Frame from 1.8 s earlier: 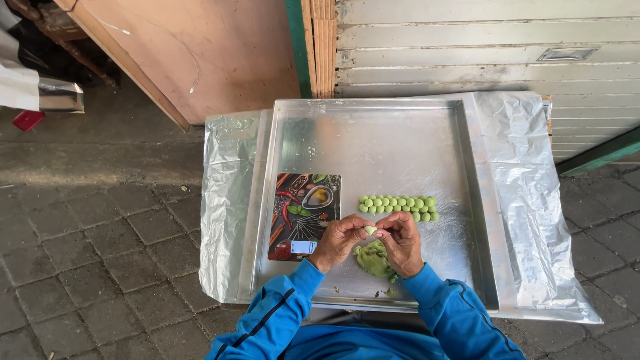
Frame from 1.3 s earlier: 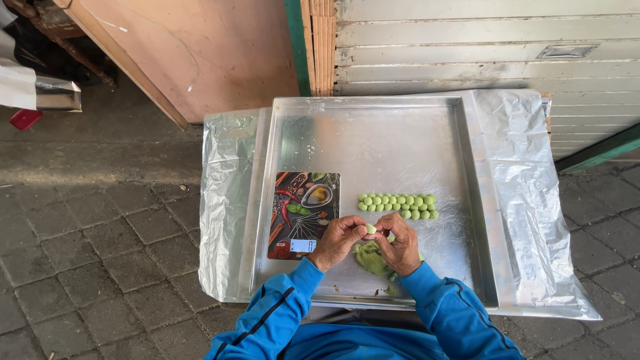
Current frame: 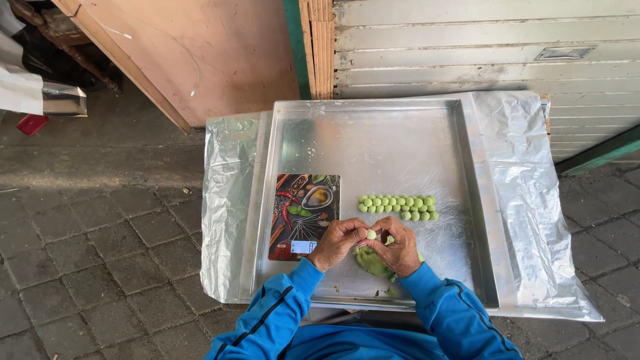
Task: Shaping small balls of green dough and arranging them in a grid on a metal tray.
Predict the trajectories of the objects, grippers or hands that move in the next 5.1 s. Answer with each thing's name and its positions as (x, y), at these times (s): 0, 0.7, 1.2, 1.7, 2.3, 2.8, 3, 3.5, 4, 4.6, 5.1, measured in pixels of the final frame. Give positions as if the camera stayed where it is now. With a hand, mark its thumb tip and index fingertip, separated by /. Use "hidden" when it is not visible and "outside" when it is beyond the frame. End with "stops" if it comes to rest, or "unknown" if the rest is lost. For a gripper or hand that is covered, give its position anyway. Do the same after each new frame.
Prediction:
left hand: (369, 225)/(369, 238) (363, 221)/(366, 230) (363, 223)/(365, 225) (369, 222)/(371, 224) (367, 224)/(369, 221) (372, 229)/(373, 220) (365, 223)/(368, 229) (372, 224)/(376, 224) stops
right hand: (361, 239)/(372, 228) (361, 235)/(365, 226) (372, 224)/(371, 222) (371, 224)/(370, 217) (376, 223)/(372, 220) (375, 226)/(376, 226) (366, 233)/(373, 224) (368, 227)/(372, 219) stops

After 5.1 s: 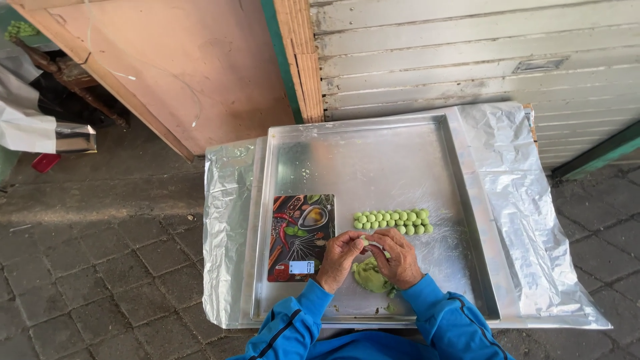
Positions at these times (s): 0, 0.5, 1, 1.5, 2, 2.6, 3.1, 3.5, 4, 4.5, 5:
right hand: (367, 243)/(367, 236) (364, 246)/(365, 237) (363, 250)/(365, 234) (365, 251)/(366, 239) (367, 251)/(364, 238) (369, 253)/(366, 234) (365, 254)/(362, 237) (365, 256)/(364, 235) (364, 255)/(363, 238) (367, 250)/(365, 238) (365, 245)/(362, 237)

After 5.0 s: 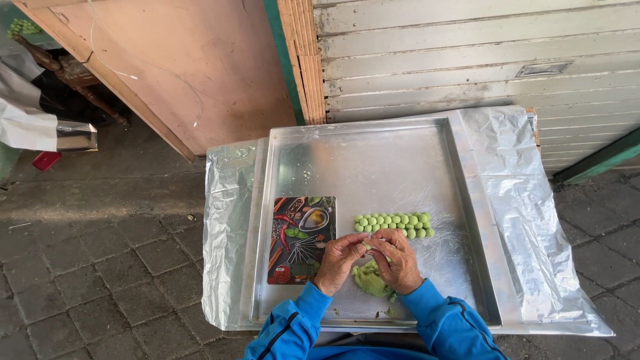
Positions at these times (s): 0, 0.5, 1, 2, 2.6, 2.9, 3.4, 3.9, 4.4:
small green dough ball: (367, 246) (369, 249) (369, 245) (369, 247) (365, 249) (364, 248) (360, 248) (362, 251) (418, 224)
left hand: (365, 245)/(369, 238) (366, 244)/(375, 243) (366, 245)/(368, 244) (366, 246)/(372, 242) (349, 235)/(365, 245) (354, 239)/(367, 242) (361, 245)/(368, 239) (363, 245)/(369, 240) (336, 237)/(345, 220)
right hand: (368, 247)/(365, 240) (367, 251)/(371, 242) (369, 249)/(366, 240) (368, 250)/(370, 241) (360, 256)/(364, 239) (359, 254)/(363, 237) (362, 251)/(364, 241) (363, 251)/(363, 242) (415, 219)/(419, 214)

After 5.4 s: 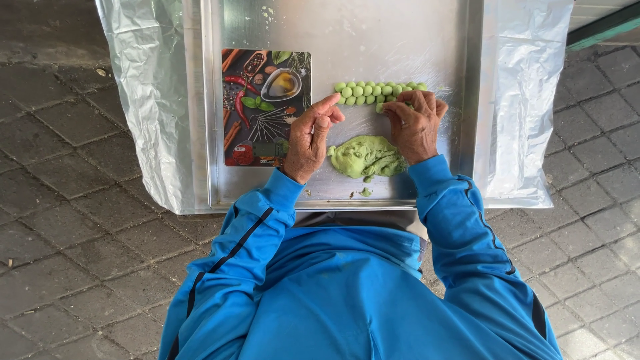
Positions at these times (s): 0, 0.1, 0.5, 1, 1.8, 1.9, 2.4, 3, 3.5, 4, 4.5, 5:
small green dough piece: hidden hidden hidden hidden hidden hidden hidden (378, 155) (380, 148) (367, 152) (332, 137) (274, 103)
left hand: (323, 117)/(338, 95) (323, 117)/(337, 95) (348, 125)/(356, 112) (366, 170)/(365, 149) (362, 165)/(359, 152) (363, 165)/(358, 151) (362, 164)/(359, 146) (360, 162)/(358, 146) (371, 162)/(375, 138) (378, 164)/(379, 158) (332, 141)/(337, 137) (272, 98)/(271, 91)
right hand: (386, 105)/(385, 108) (391, 104)/(387, 108) (403, 108)/(394, 106) (366, 160)/(365, 146) (392, 150)/(388, 147) (390, 153)/(390, 152) (380, 167)/(384, 163) (374, 160)/(372, 152) (389, 153)/(384, 141) (374, 149)/(373, 149) (363, 137)/(365, 137) (424, 97)/(422, 99)

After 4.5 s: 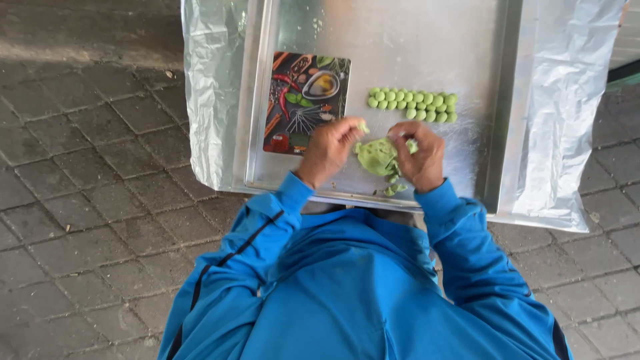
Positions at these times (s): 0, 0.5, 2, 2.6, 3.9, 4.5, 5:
small green dough piece: (362, 127) (314, 96) (317, 85) (339, 104) (381, 119) stops
left hand: (362, 130)/(367, 128) (313, 91)/(312, 85) (299, 87)/(303, 68) (341, 99)/(341, 100) (375, 116)/(378, 122) (379, 123)/(385, 132) (377, 122)/(386, 118)
right hand: (391, 131)/(393, 131) (453, 101)/(451, 103) (449, 102)/(443, 102) (373, 118)/(373, 109) (381, 128)/(391, 110) (394, 122)/(390, 112) (383, 128)/(378, 112)

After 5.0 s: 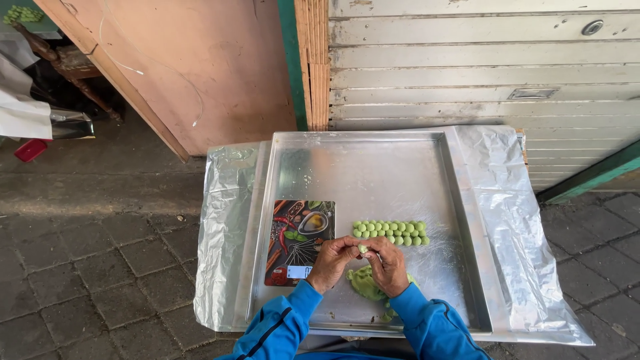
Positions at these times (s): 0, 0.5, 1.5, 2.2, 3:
left hand: (360, 249)/(368, 245) (363, 253)/(369, 244) (365, 249)/(364, 248) (355, 244)/(359, 252) (356, 250)/(351, 264)
right hand: (365, 253)/(359, 241) (373, 248)/(378, 241) (368, 244)/(368, 240) (363, 251)/(370, 241) (351, 268)/(356, 250)

